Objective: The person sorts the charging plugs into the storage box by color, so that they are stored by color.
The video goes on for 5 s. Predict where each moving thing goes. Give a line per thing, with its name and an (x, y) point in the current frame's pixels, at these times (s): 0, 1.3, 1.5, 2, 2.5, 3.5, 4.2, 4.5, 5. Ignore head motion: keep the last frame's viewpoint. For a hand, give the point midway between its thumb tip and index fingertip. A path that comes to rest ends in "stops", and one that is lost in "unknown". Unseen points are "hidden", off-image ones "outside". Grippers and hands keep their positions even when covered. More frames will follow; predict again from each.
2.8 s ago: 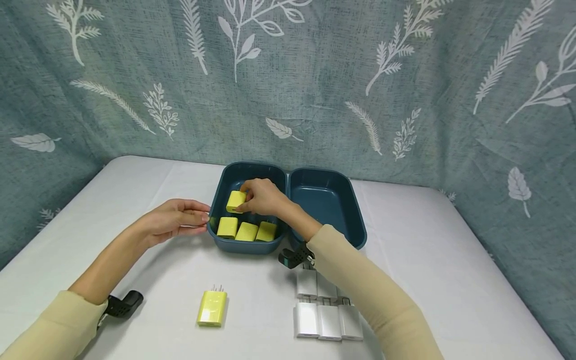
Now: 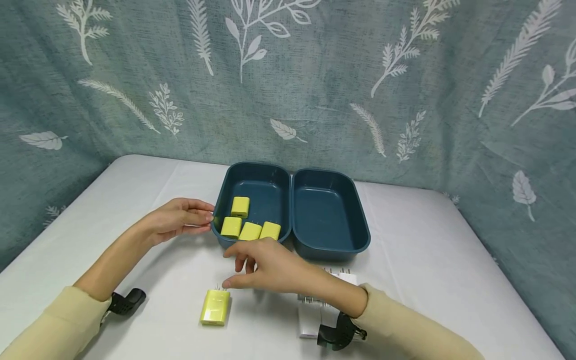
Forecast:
yellow charging plug: (215, 307) (215, 307) (215, 306) (219, 300) (228, 289) (262, 220) (260, 203) stops
right hand: (233, 268) (229, 305) (229, 304) (233, 298) (242, 288) (273, 223) (270, 202) stops

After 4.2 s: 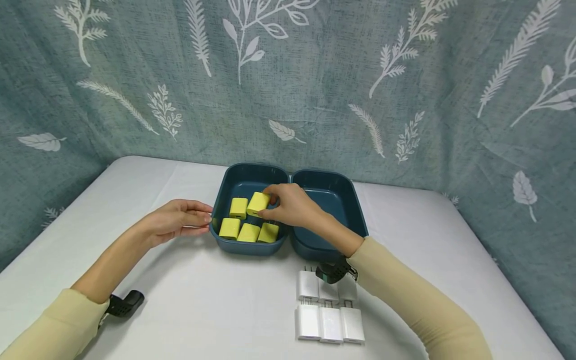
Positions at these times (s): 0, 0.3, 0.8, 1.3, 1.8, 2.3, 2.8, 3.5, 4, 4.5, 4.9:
right hand: (268, 203) (266, 202) (265, 205) (263, 207) (266, 205) (281, 206) (308, 224) (319, 278) (316, 284) (313, 285) (312, 279)

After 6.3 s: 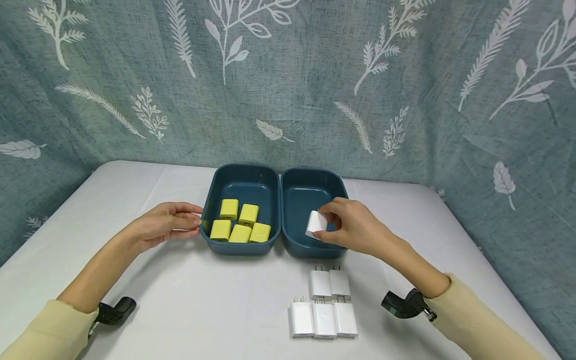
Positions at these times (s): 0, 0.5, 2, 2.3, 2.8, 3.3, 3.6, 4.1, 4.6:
white charging plug: (316, 224) (307, 225) (296, 234) stops
right hand: (324, 227) (314, 227) (312, 226) (327, 230) (344, 253) (347, 280) (347, 284) (346, 283) (349, 278)

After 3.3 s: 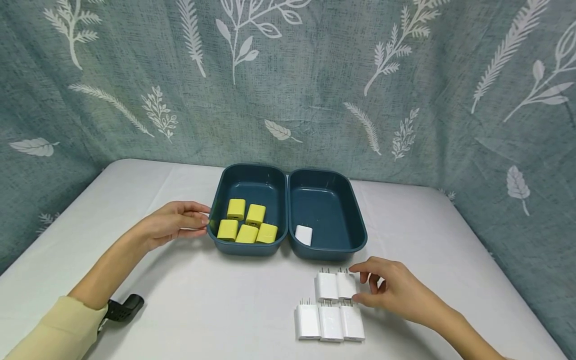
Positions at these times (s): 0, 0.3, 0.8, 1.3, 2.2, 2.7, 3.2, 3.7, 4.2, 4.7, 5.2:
white charging plug: (347, 285) (346, 286) (346, 285) (348, 281) (347, 256) (340, 236) (332, 226) (325, 229) (321, 234) (320, 238) (320, 239)
right hand: (356, 283) (355, 287) (354, 286) (357, 281) (357, 257) (350, 237) (343, 227) (335, 229) (331, 232) (332, 230) (339, 230)

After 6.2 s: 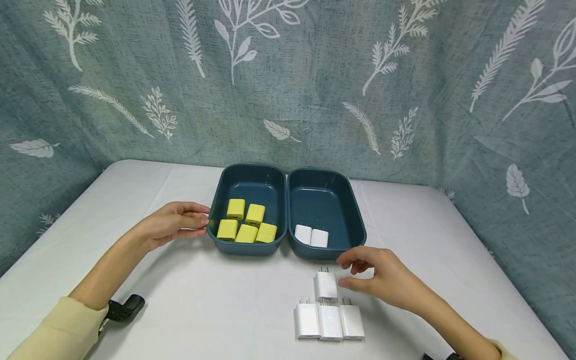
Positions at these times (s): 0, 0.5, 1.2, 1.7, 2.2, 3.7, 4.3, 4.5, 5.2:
white charging plug: (326, 285) (326, 285) (326, 285) (326, 283) (332, 279) (348, 229) (341, 229) (340, 230) (340, 240)
right hand: (343, 270) (340, 280) (334, 284) (335, 283) (342, 278) (357, 230) (350, 229) (349, 230) (347, 232)

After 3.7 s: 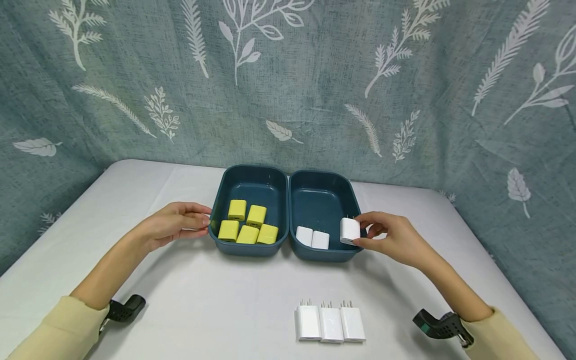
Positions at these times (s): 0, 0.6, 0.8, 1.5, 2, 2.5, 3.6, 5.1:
white charging plug: (350, 231) (343, 231) (342, 232) (342, 242) stops
right hand: (359, 232) (352, 230) (350, 232) (348, 234) (351, 235) (346, 251) (323, 306) (314, 319)

